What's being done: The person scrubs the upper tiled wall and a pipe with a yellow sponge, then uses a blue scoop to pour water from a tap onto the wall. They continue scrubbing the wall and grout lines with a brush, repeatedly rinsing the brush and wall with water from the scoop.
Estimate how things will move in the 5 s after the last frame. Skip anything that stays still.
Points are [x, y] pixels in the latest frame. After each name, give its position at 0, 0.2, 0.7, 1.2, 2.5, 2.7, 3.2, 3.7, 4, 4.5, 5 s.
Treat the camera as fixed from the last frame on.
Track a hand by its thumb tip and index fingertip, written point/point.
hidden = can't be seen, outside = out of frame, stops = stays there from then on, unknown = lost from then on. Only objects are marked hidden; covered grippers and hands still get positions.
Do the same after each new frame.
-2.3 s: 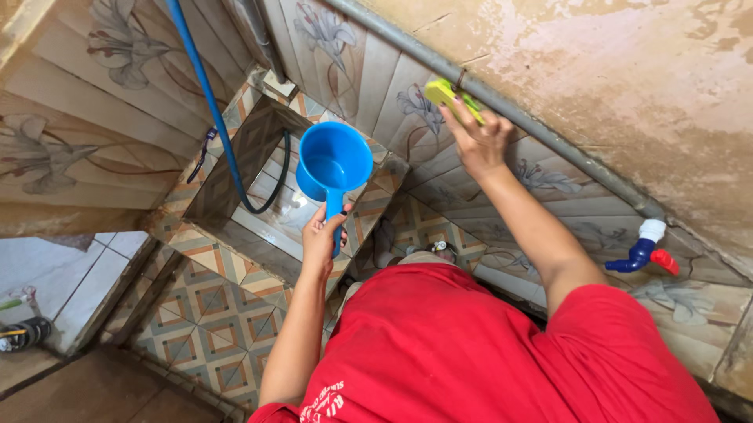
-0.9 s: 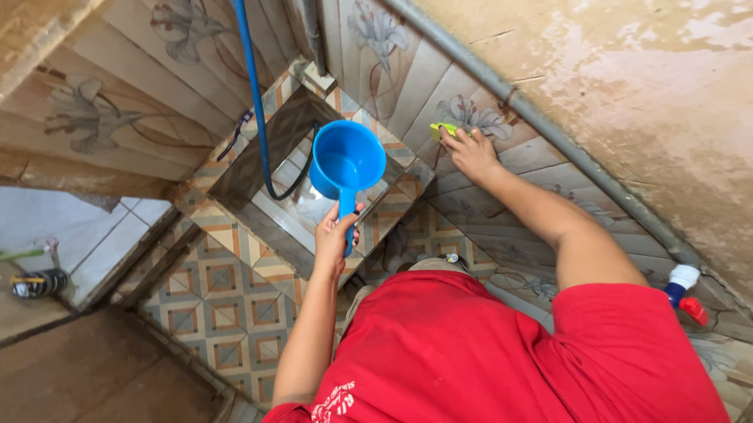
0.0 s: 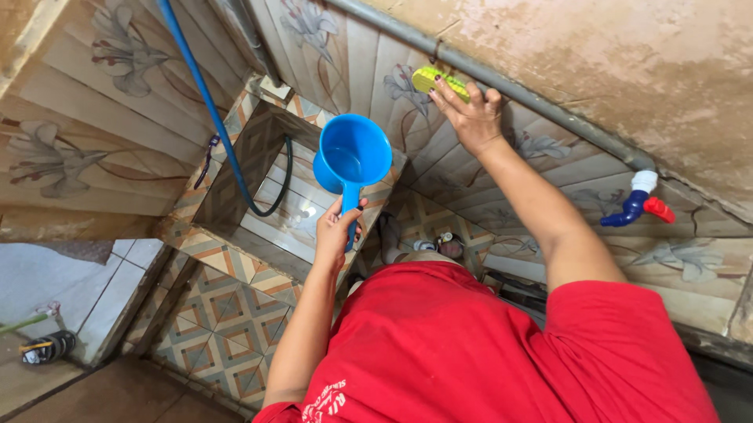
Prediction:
blue plastic water scoop: [354, 157] [367, 156] [393, 152] [405, 152] [436, 182] [436, 177] [430, 179] [429, 180] [428, 180] [396, 185] [405, 179]
yellow scrub brush: [439, 82] [455, 112] [509, 116] [490, 108] [518, 143] [507, 142] [499, 122] [565, 153] [535, 137] [462, 124] [512, 125]
left hand: [357, 211]/[357, 193] [366, 211]/[367, 193] [387, 210]/[388, 190] [397, 211]/[397, 189] [423, 237]/[424, 216] [426, 234]/[426, 212] [430, 236]/[429, 214] [431, 236]/[429, 216] [429, 236]/[427, 216] [401, 238]/[397, 217] [406, 233]/[403, 212]
right hand: [453, 108]/[435, 95] [467, 132]/[450, 118] [510, 135]/[495, 124] [498, 131]/[482, 118] [516, 158]/[510, 150] [512, 162]/[502, 151] [501, 145]/[494, 131] [552, 167]/[565, 156] [521, 157]/[531, 142] [471, 148]/[456, 130] [513, 145]/[505, 132]

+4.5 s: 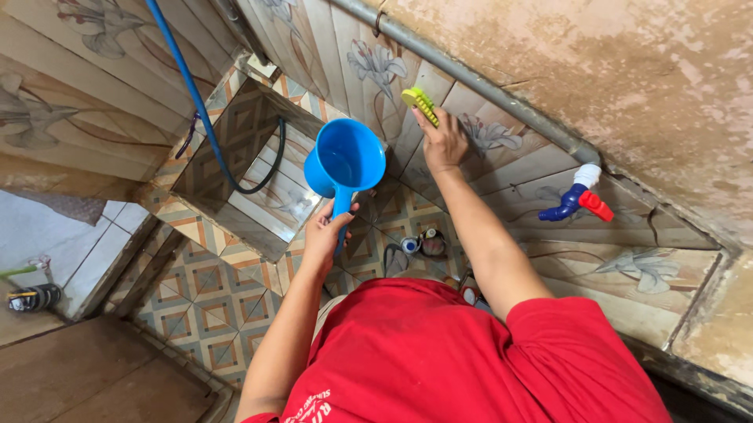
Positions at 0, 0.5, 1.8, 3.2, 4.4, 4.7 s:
blue plastic water scoop: [347, 162] [354, 156] [468, 183] [477, 189] stops
yellow scrub brush: [420, 105] [463, 105] [600, 191] [572, 166] [583, 213] [561, 177]
left hand: [349, 216]/[348, 195] [353, 211]/[353, 190] [437, 232]/[445, 213] [445, 235]/[452, 218] stops
right hand: [430, 129]/[413, 110] [467, 126]/[454, 111] [566, 199]/[595, 202] [536, 179]/[552, 176] [568, 209]/[587, 219] [534, 182]/[555, 187]

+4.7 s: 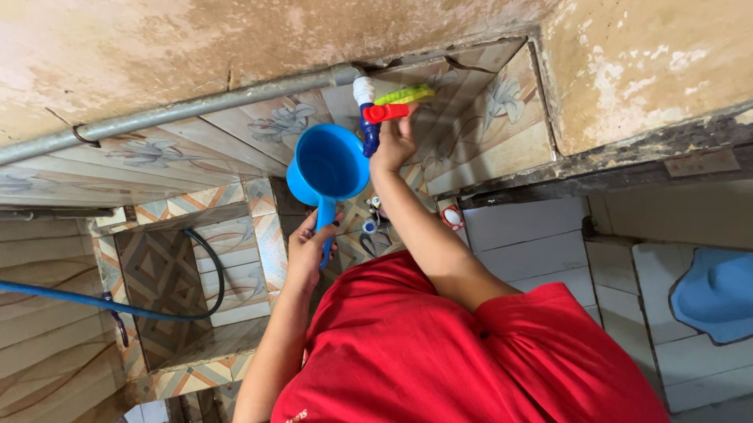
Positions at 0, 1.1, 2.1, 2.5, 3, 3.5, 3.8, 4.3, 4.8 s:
blue plastic water scoop: [329, 169] [342, 170] [347, 170] [345, 168] [346, 168] [323, 175] [321, 173] [326, 173] [339, 173]
yellow scrub brush: [404, 95] [455, 115] [437, 101] [422, 101] [402, 93] [431, 92] [432, 86] [409, 81] [421, 88]
right hand: [386, 118]/[409, 106] [447, 114]/[459, 111] [420, 111]/[447, 100] [408, 116]/[414, 102] [389, 123]/[421, 94] [411, 113]/[444, 94] [420, 109]/[447, 84] [405, 112]/[423, 84] [407, 113]/[433, 89]

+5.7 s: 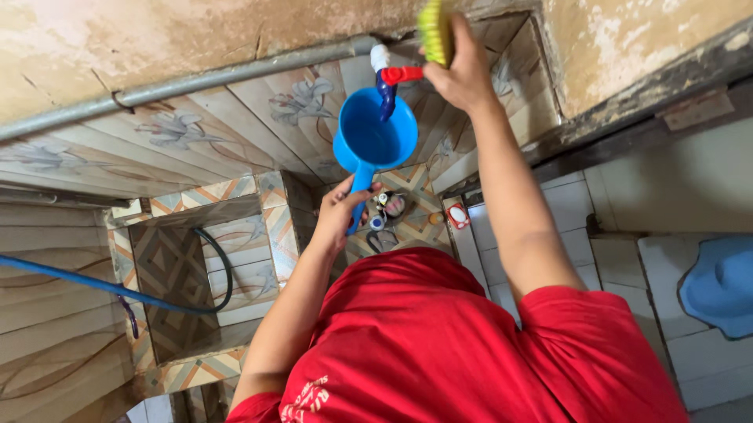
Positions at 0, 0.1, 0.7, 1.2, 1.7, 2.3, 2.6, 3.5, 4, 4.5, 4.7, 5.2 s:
blue plastic water scoop: [375, 134] [377, 133] [376, 132] [377, 139] [369, 152] [367, 152] [368, 148] [363, 148] [326, 135] [336, 153] [356, 156] [355, 151]
yellow scrub brush: [435, 31] [405, 43] [379, 60] [384, 41] [449, 97] [430, 70] [408, 83] [439, 96] [376, 149] [391, 84] [406, 83] [416, 82]
red tap handle: [402, 74] [389, 77] hidden hidden [390, 96] stops
left hand: [367, 193]/[371, 172] [367, 193]/[371, 172] [369, 184]/[374, 164] [369, 189]/[374, 169] [354, 207]/[363, 187] [355, 210]/[362, 187] [356, 210]/[362, 186] [355, 204]/[362, 185] [356, 199]/[349, 179] [347, 200]/[347, 182] [358, 202]/[361, 188] [357, 199]/[360, 186]
right hand: [428, 62]/[437, 28] [399, 69]/[414, 31] [386, 80]/[395, 28] [381, 61]/[413, 33] [447, 86]/[440, 86] [424, 96]/[439, 71] [405, 98]/[413, 74] [438, 108]/[448, 90] [377, 138]/[362, 138] [381, 118]/[393, 87] [412, 102]/[405, 86] [411, 101]/[421, 83]

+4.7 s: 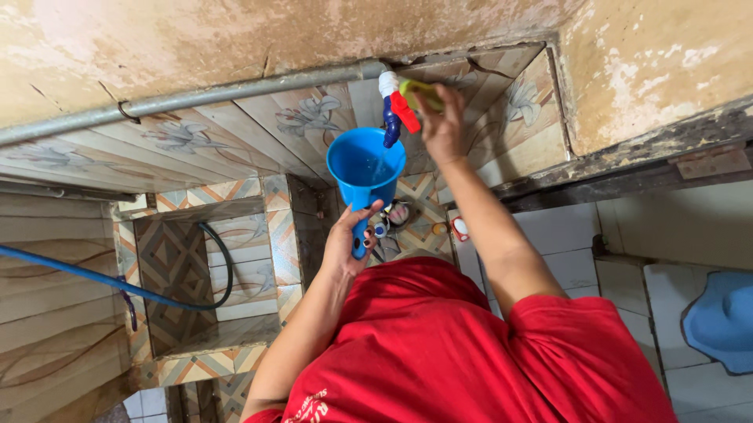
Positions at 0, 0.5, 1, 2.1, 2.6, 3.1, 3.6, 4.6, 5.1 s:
blue plastic water scoop: [366, 166] [365, 160] [384, 159] [390, 156] [386, 156] [378, 154] stops
yellow scrub brush: [420, 94] [430, 93] [491, 86] [509, 69] [496, 74] [484, 97] [460, 88] [457, 111] [442, 109]
left hand: [366, 212]/[369, 198] [365, 209]/[368, 195] [376, 211]/[382, 193] [379, 206]/[385, 187] [376, 206]/[382, 189] [371, 204]/[376, 188] [375, 198]/[381, 180] [367, 202]/[374, 189] [369, 204]/[375, 187]
right hand: [424, 113]/[418, 97] [423, 111]/[435, 95] [478, 94]/[513, 79] [487, 86]/[523, 64] [473, 92]/[511, 70] [470, 102]/[507, 92] [447, 109]/[465, 88] [451, 113]/[481, 101] [441, 111]/[459, 105]

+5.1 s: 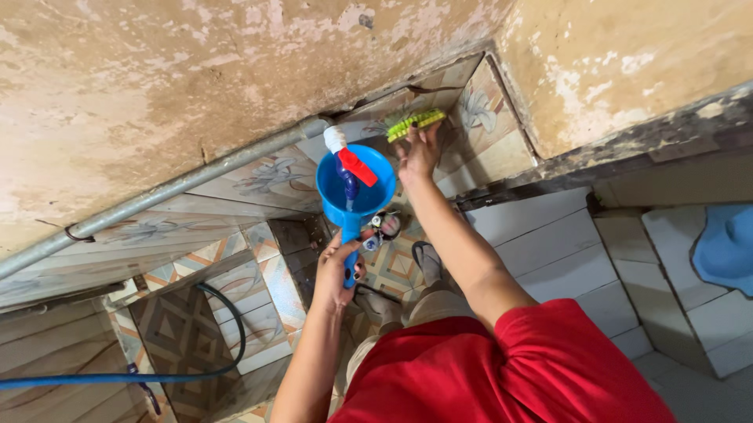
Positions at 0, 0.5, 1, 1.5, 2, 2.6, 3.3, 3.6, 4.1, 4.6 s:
yellow scrub brush: [415, 123] [431, 121] [433, 121] [414, 111] [432, 102] [433, 102] [417, 100] [409, 126] [412, 106] [443, 92]
right hand: [414, 126]/[432, 115] [428, 115]/[438, 110] [429, 115]/[444, 102] [405, 126]/[436, 106] [419, 118]/[444, 100] [429, 119]/[431, 107] [423, 115]/[416, 109] [422, 140]/[403, 135] [427, 120]/[411, 114] [430, 112]/[452, 84]

